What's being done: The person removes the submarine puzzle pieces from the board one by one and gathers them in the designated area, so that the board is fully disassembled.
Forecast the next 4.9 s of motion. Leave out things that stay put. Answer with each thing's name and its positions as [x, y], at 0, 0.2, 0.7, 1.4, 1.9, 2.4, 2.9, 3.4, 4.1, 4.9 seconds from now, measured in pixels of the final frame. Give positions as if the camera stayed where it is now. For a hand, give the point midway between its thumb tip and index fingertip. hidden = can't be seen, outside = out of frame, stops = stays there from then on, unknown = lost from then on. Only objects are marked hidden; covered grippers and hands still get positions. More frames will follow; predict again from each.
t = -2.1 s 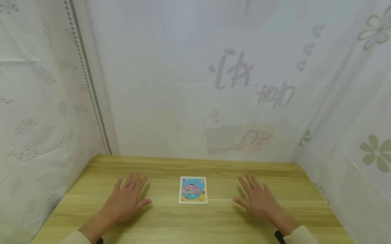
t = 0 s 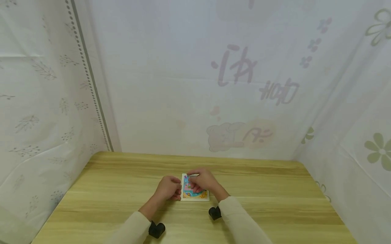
blue corner puzzle piece with purple mark: [187, 179] [187, 179] [187, 179] [187, 179] [187, 179] [186, 179] [186, 178] [189, 176] [216, 171] [216, 172]
right hand: [183, 178] [183, 180] [183, 181] [183, 181] [183, 180] [183, 179] [182, 178] [185, 175] [212, 169] [212, 169]

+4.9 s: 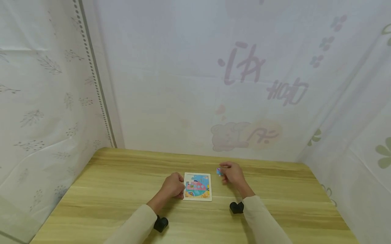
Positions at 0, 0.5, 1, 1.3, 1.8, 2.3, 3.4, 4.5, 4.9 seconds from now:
blue edge puzzle piece: [197, 178] [197, 178] [197, 178] [197, 178] [198, 178] [198, 177] [197, 178] [232, 170] [231, 171]
right hand: [215, 168] [200, 173] [194, 178] [194, 179] [194, 179] [194, 179] [193, 180] [230, 169] [229, 172]

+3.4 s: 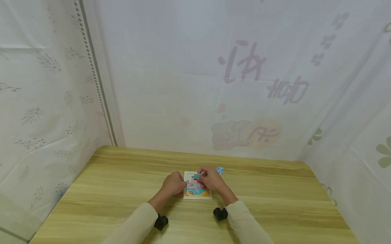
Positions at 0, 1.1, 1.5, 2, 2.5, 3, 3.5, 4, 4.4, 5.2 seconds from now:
blue edge puzzle piece: [197, 176] [232, 169] stops
blue corner puzzle piece with pale mark: [204, 177] [204, 177] [204, 177] [204, 177] [204, 177] [204, 177] [204, 177] [204, 177] [206, 177] [240, 167]
right hand: [193, 178] [230, 168] [229, 171] [223, 169] [202, 175] [200, 179] [200, 179] [200, 179] [200, 179] [236, 164]

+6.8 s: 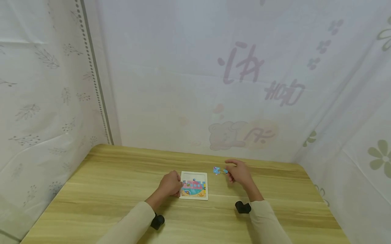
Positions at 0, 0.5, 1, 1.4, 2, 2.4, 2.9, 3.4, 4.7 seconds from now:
pink submarine nose puzzle piece: [186, 185] [186, 185] [186, 185] [186, 185] [186, 183] [193, 180] [217, 180] [218, 181] hidden
right hand: [222, 166] [195, 172] [184, 183] [183, 186] [184, 185] [190, 182] [212, 180] [214, 182] [191, 184]

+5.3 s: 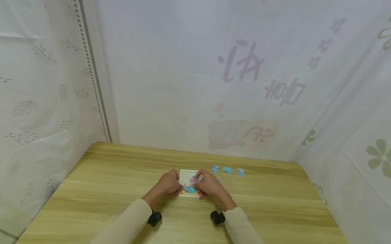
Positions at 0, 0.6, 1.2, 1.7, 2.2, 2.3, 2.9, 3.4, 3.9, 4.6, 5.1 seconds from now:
pink submarine body puzzle piece: [194, 182] [196, 180] [223, 180] [229, 181] stops
pink and blue submarine tail puzzle piece: [200, 183] [200, 183] [200, 183] [200, 183] [200, 183] [200, 183] [200, 183] [200, 183] [200, 183] [235, 176] [242, 181]
right hand: [190, 184] [191, 183] [219, 178] [224, 182] [224, 180] [223, 179] [201, 179] [196, 185] [196, 187] [232, 175] [241, 181]

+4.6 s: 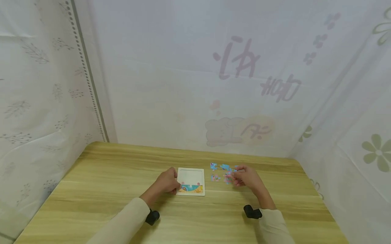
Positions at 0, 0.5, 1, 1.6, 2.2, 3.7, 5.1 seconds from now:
pink and blue submarine tail puzzle piece: [233, 174] [239, 178] stops
orange and blue corner puzzle piece: [183, 188] [183, 188] [183, 188] [183, 188] [183, 188] [187, 185] [216, 191]
right hand: [229, 173] [238, 178] [238, 179] [216, 171] [187, 181] [182, 188] [213, 190]

